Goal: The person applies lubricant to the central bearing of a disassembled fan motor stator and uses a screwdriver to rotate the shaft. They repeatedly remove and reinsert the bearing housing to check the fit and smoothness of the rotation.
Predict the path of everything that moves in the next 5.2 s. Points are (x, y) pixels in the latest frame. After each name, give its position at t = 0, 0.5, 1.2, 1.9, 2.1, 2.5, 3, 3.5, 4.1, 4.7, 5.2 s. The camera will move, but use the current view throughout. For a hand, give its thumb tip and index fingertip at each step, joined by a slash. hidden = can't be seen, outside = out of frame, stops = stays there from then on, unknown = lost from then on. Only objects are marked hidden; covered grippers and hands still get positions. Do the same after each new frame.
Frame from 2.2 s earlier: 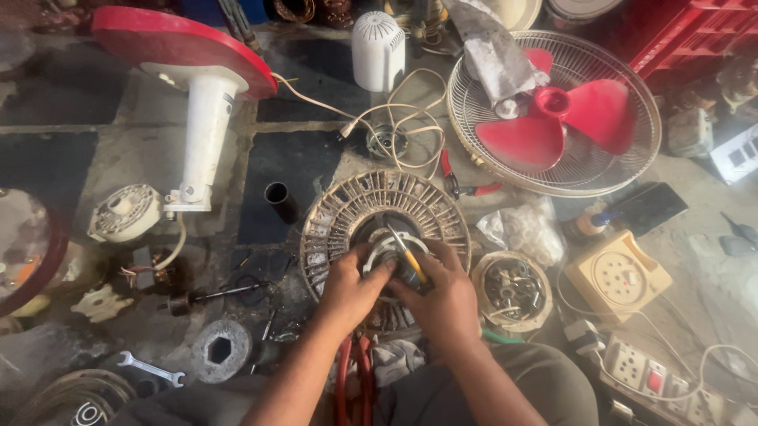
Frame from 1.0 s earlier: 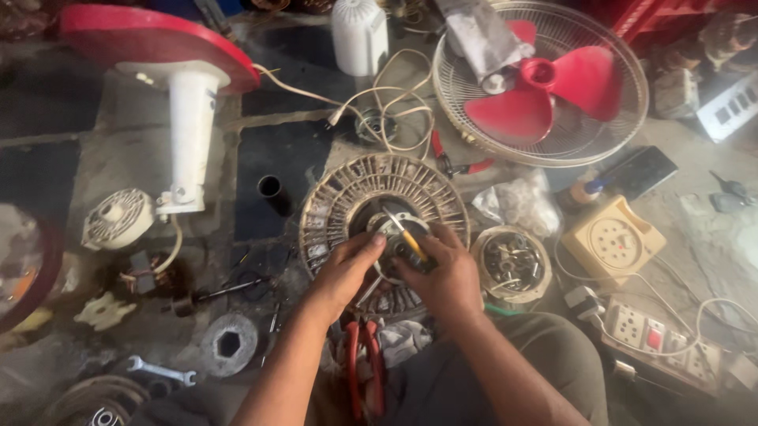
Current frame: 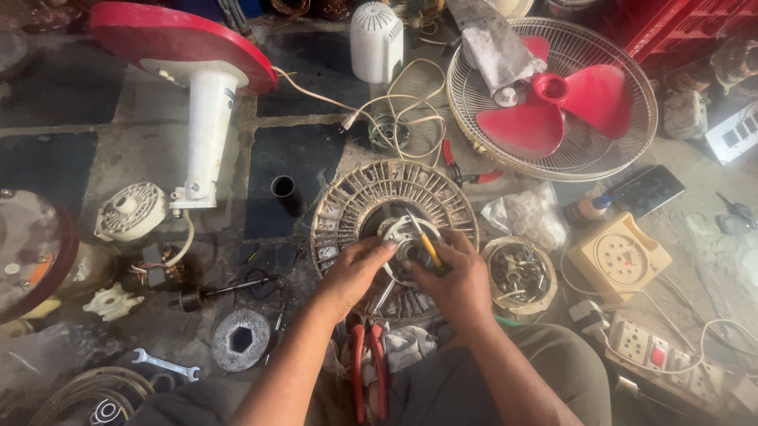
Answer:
screwdriver with yellow shaft and green handle: (432, 251) (472, 243) (446, 243) (487, 240) (491, 239) (444, 261) (437, 270) (439, 270) (472, 250) (449, 248) (423, 256)
small metal bearing retainer ring: (410, 253) (411, 251) (422, 252) (454, 240) (455, 240) hidden hidden hidden (443, 259) hidden hidden
left hand: (393, 244)/(400, 248) (388, 242)/(396, 250) (401, 247)/(399, 244) (415, 249)/(394, 248) (412, 249)/(391, 250) (402, 247)/(391, 246) (402, 248)/(395, 245) (409, 245)/(403, 246) (396, 223)/(384, 261) (387, 220)/(383, 260) (384, 220)/(391, 253)
right hand: (410, 266)/(424, 241) (436, 248)/(445, 235) (426, 254)/(435, 235) (460, 243)/(466, 241) (465, 237)/(470, 233) (440, 277)/(432, 255) (434, 296)/(428, 250) (435, 294)/(429, 248) (448, 260)/(445, 247) (433, 245)/(444, 243) (419, 260)/(424, 253)

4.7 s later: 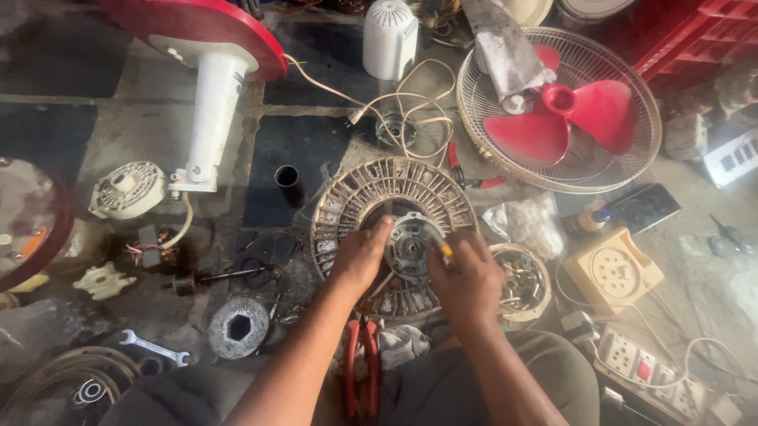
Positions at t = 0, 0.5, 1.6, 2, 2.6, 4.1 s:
screwdriver with yellow shaft and green handle: (447, 251) (420, 257) (429, 251) (423, 248) (420, 244) (417, 254)
left hand: (386, 218)/(379, 259) (384, 219)/(388, 252) (379, 222)/(391, 249) (383, 225)/(382, 258) (386, 226)/(384, 258) (404, 244)/(397, 237)
right hand: (431, 247)/(441, 246) (416, 261)/(421, 254) (408, 262)/(418, 227) (410, 260)/(416, 235) (411, 260)/(418, 237) (417, 258)/(421, 234)

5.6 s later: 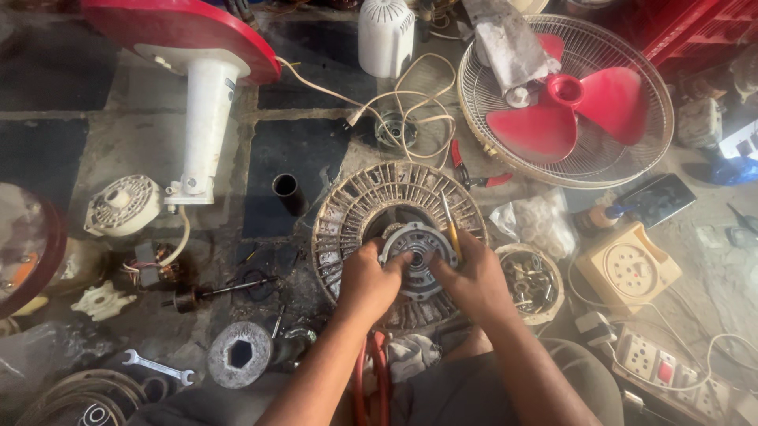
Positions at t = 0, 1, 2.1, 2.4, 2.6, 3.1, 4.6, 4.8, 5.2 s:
left hand: (410, 254)/(397, 247) (411, 253)/(402, 244) (415, 255)/(402, 239) (412, 254)/(396, 237) (415, 255)/(397, 236) (421, 262)/(402, 233) (420, 265)/(404, 240) (418, 270)/(407, 242) (422, 264)/(409, 245)

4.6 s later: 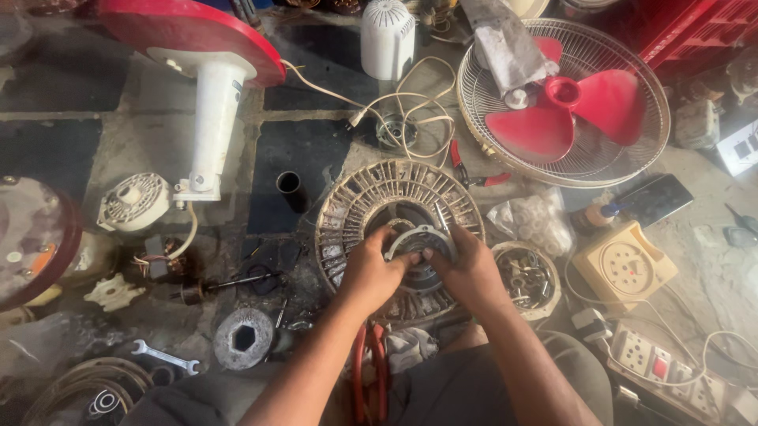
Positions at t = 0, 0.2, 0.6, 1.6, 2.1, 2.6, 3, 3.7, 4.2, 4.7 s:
screwdriver with yellow shaft and green handle: (445, 227) (449, 223) (451, 225) (501, 256) (464, 287) (460, 276) (457, 272) (452, 258) (458, 259) (447, 254)
right hand: (427, 252)/(438, 238) (429, 249)/(440, 237) (430, 247)/(442, 242) (479, 264)/(482, 238) (471, 317)/(464, 269) (481, 304)/(459, 281) (484, 293)/(456, 268) (490, 275)/(465, 264) (492, 281)/(460, 257) (491, 276)/(456, 259)

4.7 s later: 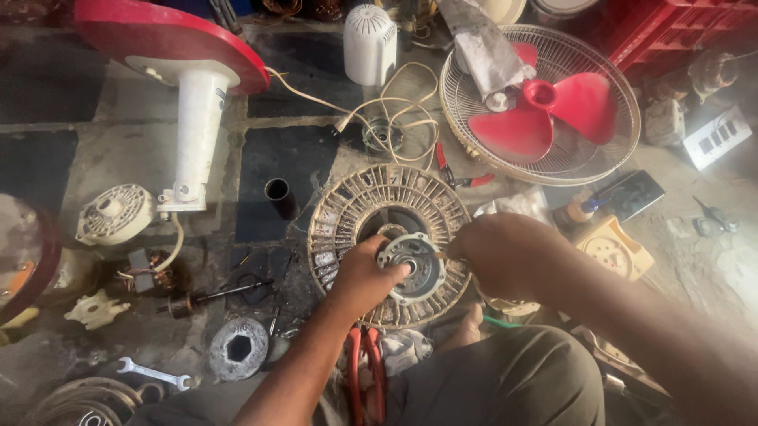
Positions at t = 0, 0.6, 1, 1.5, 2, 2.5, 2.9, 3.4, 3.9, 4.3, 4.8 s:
round metal motor bearing housing: (411, 266) (409, 261) (410, 265) (412, 266) (412, 264) (411, 261) (413, 262) (420, 260) (416, 241) (444, 248) (431, 247)
screwdriver with yellow shaft and green handle: (442, 254) (455, 264) (454, 266) (451, 261) (449, 251) (444, 253) (461, 273) (462, 227) (450, 216) (480, 219) (464, 220)
small metal bearing retainer ring: (406, 266) (404, 262) (406, 265) (406, 265) (407, 263) (407, 261) (408, 261) (419, 255) (430, 249) (440, 243) (427, 243)
left hand: (406, 270)/(403, 250) (405, 265)/(388, 238) (406, 267)/(391, 244) (406, 266)/(394, 247) (408, 266)/(388, 239) (408, 262)/(401, 251) (409, 263)/(394, 241) (413, 262)/(402, 232) (414, 242)/(412, 187) (431, 252)/(418, 227) (423, 240)/(425, 232)
right hand: (486, 275)/(450, 259) (484, 294)/(458, 263) (487, 290)/(468, 268) (486, 280)/(466, 265) (481, 262)/(457, 257) (476, 263)/(457, 256) (486, 295)/(469, 267) (441, 274)/(454, 239) (426, 235)/(438, 212) (445, 244)/(450, 228) (438, 248)/(447, 240)

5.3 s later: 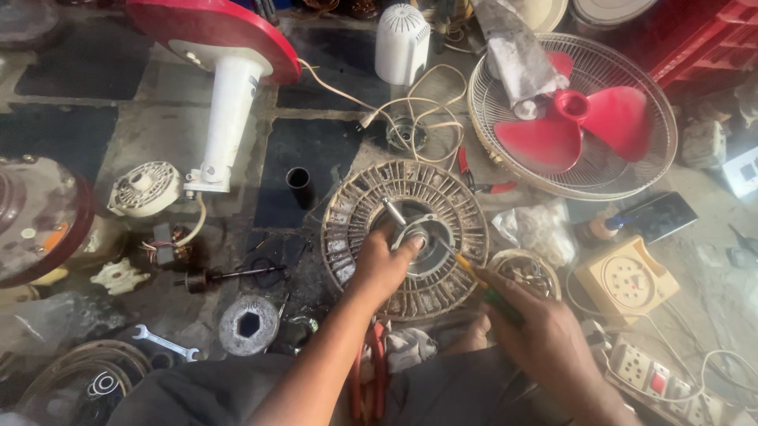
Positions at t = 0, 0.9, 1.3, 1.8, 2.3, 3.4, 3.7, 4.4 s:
round metal motor bearing housing: (424, 246) (423, 244) (421, 240) (423, 240) (415, 241) (414, 243) (413, 242) (407, 243)
screwdriver with yellow shaft and green handle: (471, 271) (448, 245) (439, 238) (448, 240) (459, 257) (449, 242) (453, 245) (446, 257)
small metal bearing retainer ring: (418, 241) (416, 241) (414, 238) (417, 236) (410, 238) (408, 239) (407, 239) (400, 240)
left hand: (419, 241)/(418, 225) (420, 237)/(419, 225) (417, 236)/(417, 221) (421, 232)/(418, 212) (412, 235)/(410, 222) (412, 235)/(417, 215) (412, 234)/(416, 216) (402, 238)/(385, 216)
right hand: (487, 311)/(484, 265) (469, 270)/(451, 248) (463, 261)/(449, 244) (469, 264)/(454, 239) (487, 285)/(467, 256) (478, 255)/(464, 250) (476, 257)/(464, 245) (474, 270)/(460, 263)

